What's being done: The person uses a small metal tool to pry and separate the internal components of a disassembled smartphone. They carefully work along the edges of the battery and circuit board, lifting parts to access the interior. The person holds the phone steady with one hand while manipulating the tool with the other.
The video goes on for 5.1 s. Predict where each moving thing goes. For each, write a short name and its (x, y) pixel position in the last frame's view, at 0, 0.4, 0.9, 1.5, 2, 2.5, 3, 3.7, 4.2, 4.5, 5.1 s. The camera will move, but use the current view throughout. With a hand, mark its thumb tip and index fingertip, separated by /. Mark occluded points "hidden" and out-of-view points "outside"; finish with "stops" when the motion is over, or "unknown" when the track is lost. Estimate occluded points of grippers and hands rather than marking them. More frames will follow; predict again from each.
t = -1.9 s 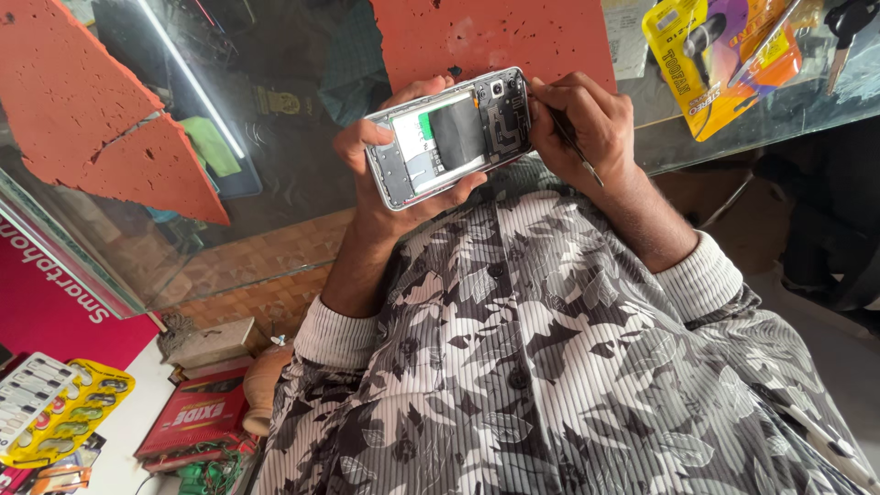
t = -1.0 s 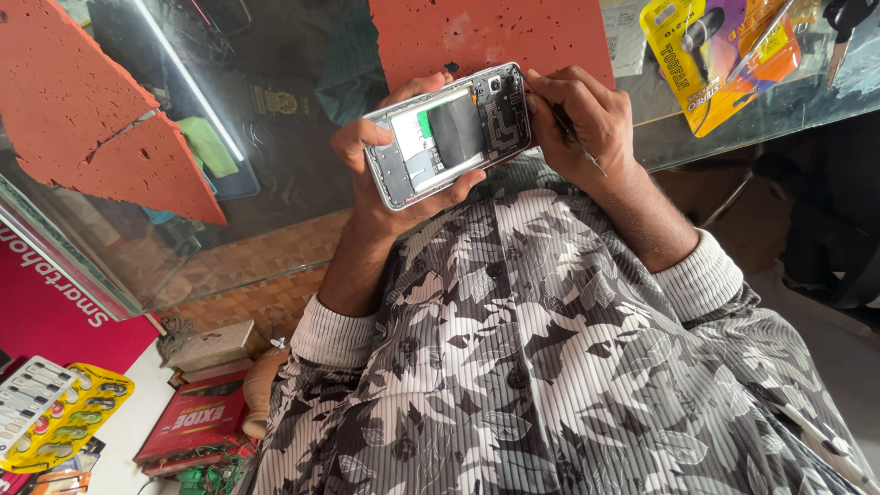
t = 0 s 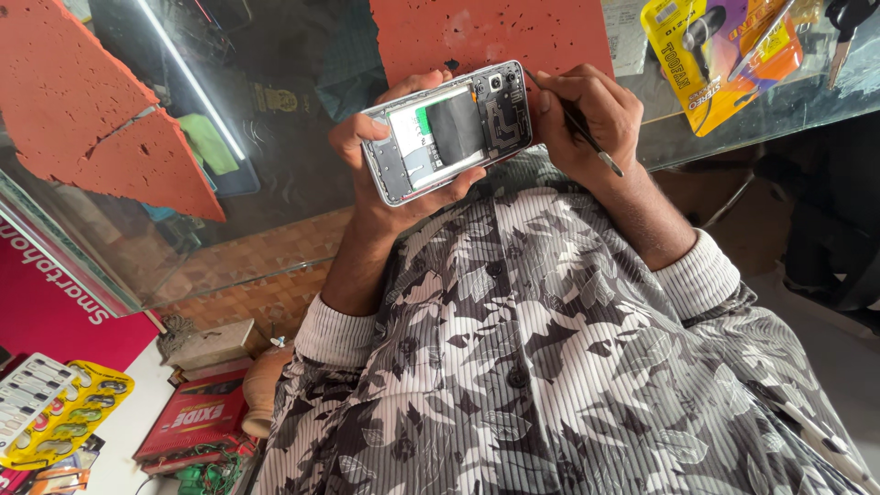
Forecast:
opened smartphone: (445, 132) (449, 133) (451, 133) (450, 135) (431, 107) (428, 83) (430, 76) stops
thin metal pry tool: (582, 129) (576, 127) (584, 130) (579, 129) (582, 127) (572, 144) stops
left hand: (482, 177)/(394, 125) (485, 175)/(399, 124) (484, 178)/(398, 126) (484, 176)/(398, 126) (422, 129)/(359, 58) (369, 31)/outside (371, 21)/outside stops
right hand: (546, 90)/(548, 79) (538, 90)/(539, 79) (548, 92)/(549, 84) (533, 98)/(538, 84) (559, 102)/(555, 79) (548, 121)/(552, 113) (545, 116)/(546, 106) (545, 119)/(543, 109) (549, 117)/(548, 108) (548, 112)/(549, 106) (550, 109)/(552, 104)

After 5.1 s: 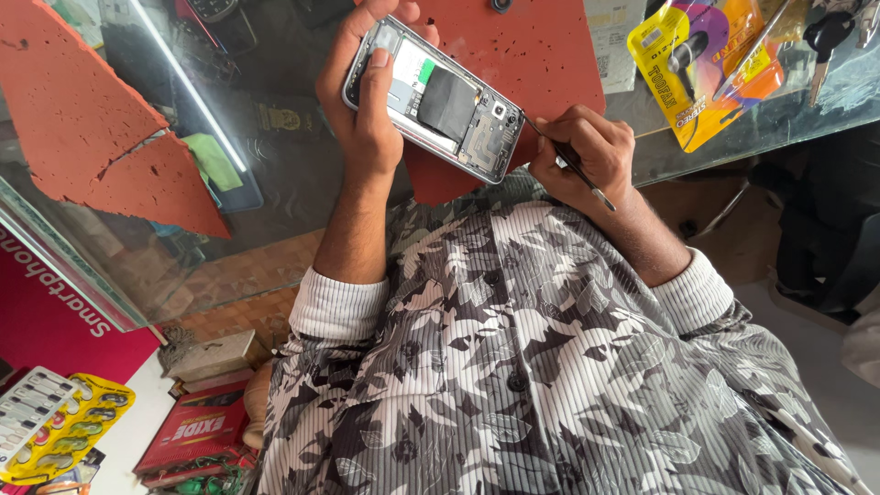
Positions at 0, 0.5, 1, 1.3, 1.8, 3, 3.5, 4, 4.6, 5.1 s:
right hand: (545, 133)/(547, 128) (551, 133)/(549, 121) (548, 131)/(550, 124) (545, 127)/(546, 122) (547, 129)/(549, 122) (547, 125)/(543, 116) (537, 124)/(537, 116) (537, 126)/(540, 118) (539, 127)/(539, 116) (529, 125)/(530, 116)

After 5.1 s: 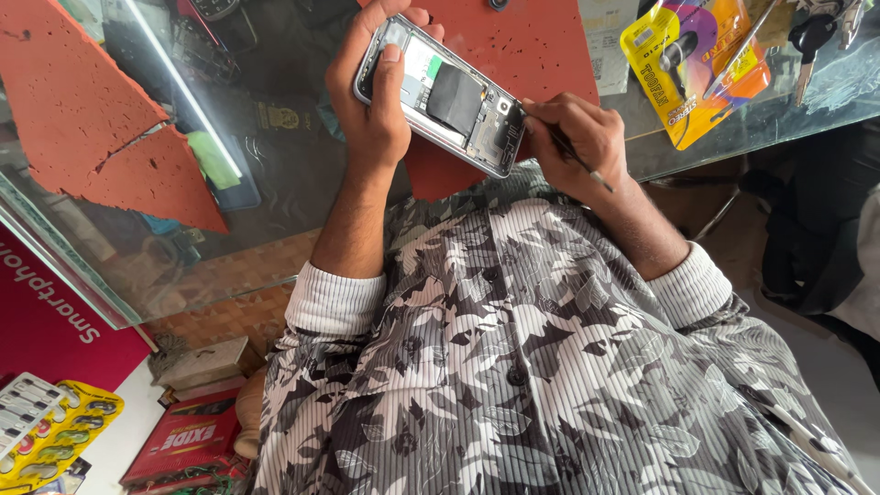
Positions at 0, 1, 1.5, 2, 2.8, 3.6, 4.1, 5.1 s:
opened smartphone: (444, 98) (443, 80) (447, 87) (454, 93) stops
thin metal pry tool: (568, 148) (585, 177) (576, 171) (578, 176) (568, 171) (577, 175) stops
left hand: (391, 48)/(407, 1) (432, 65)/(405, 25) (429, 73)/(380, 16) (448, 70)/(383, 26) (447, 68)/(391, 36) (449, 71)/(395, 36) (450, 68)/(399, 37) (448, 69)/(388, 27)
right hand: (531, 120)/(532, 112) (545, 146)/(550, 138) (541, 143)/(542, 133) (544, 139)/(547, 134) (538, 137)/(540, 129) (539, 136)/(546, 130) (550, 141)/(559, 137) (540, 135)/(548, 131)

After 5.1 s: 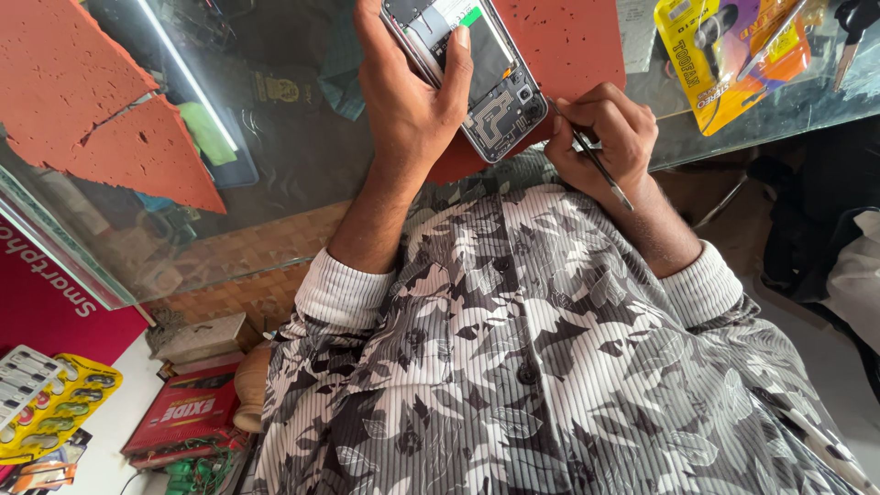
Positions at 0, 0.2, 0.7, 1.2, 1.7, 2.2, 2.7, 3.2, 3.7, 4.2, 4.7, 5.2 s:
opened smartphone: (465, 63) (467, 62) (466, 63) (466, 59) (468, 60) (466, 60) (464, 57) (469, 60) (470, 59) (423, 66) (375, 88) (292, 72)
thin metal pry tool: (594, 157) (586, 157) (587, 154) (577, 150) (581, 151) (584, 150) (576, 141) (580, 148) (582, 144) (551, 143) (519, 142) (605, 85)
left hand: (463, 33)/outside (463, 31)/outside (464, 32)/outside (466, 28)/outside (465, 29)/outside (464, 31)/outside (463, 30)/outside (470, 33)/outside (471, 31)/outside (402, 51)/(321, 8) (342, 95)/(267, 76) (282, 99)/(200, 98)
right hand: (557, 111)/(566, 106) (556, 115)/(561, 112) (552, 106)/(562, 104) (547, 100)/(554, 101) (550, 105)/(557, 105) (551, 105)/(557, 102) (545, 99)/(549, 89) (549, 98)/(555, 98) (552, 100)/(556, 96) (520, 103)/(525, 95) (511, 158)/(521, 154) (593, 105)/(596, 92)

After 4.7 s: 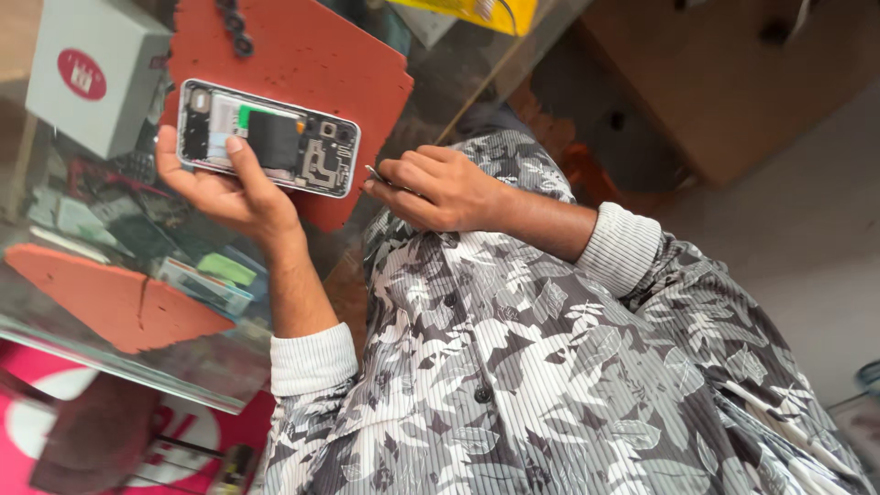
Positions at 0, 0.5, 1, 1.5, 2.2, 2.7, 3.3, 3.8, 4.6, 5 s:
opened smartphone: (268, 139) (198, 129) (187, 194) hidden hidden (162, 263) (254, 238) (281, 257) (362, 223) (365, 181)
thin metal pry tool: (375, 173) (455, 124) (683, 59) (631, 89) (574, 122) (594, 162) (584, 146) (551, 172) (455, 251) (486, 251)
small black block-shaped device: hidden hidden outside outside (620, 60) (637, 90) (601, 93) hidden hidden hidden
left hand: (232, 143)/(164, 128) (177, 146)/(115, 148) (176, 201)/(119, 217) (181, 207)/(129, 216) (183, 235)/(127, 231) (169, 235)/(114, 217) (229, 229)/(190, 202) (259, 245)/(230, 214) (355, 198)/(322, 157) (352, 155)/(307, 107)
right hand: (377, 190)/(371, 181) (455, 143)/(440, 127) (667, 14)/(681, 4) outside (571, 111)/(563, 89) (583, 147)/(603, 128) (569, 141)/(583, 118) (607, 164)/(625, 141) (437, 253)/(436, 230) (471, 233)/(470, 217)

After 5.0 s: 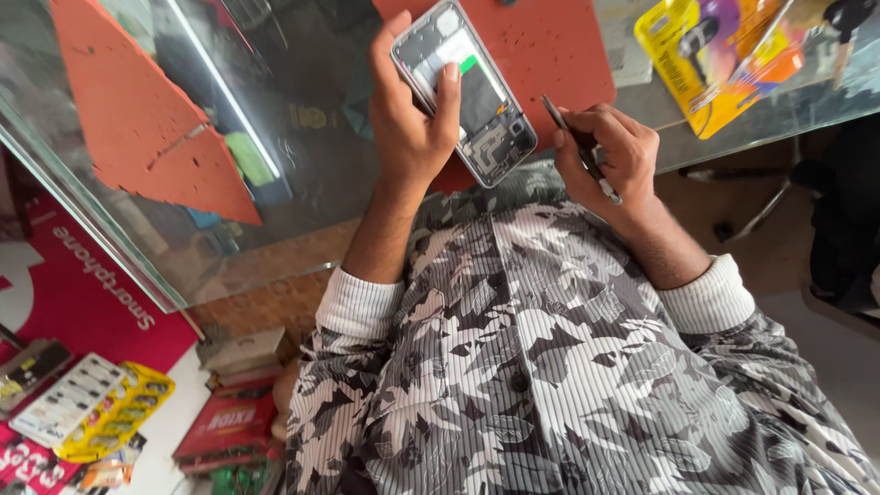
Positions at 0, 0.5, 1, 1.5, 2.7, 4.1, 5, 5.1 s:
opened smartphone: (465, 94) (494, 72) (510, 78) stops
thin metal pry tool: (580, 148) (626, 126) (640, 149) (634, 146) (643, 147) (636, 143) (627, 130) (639, 135)
left hand: (450, 68)/(404, 23) (467, 38)/(436, 29) (483, 45)/(459, 57) (487, 45)/(460, 49) (486, 44)/(460, 51) (494, 43)/(468, 59) stops
right hand: (564, 133)/(564, 116) (607, 99)/(615, 80) (603, 112)/(605, 107) (596, 109)/(605, 107) (601, 104)/(610, 104) (598, 99)/(607, 103) (595, 94)/(599, 95) (597, 93)/(603, 96)

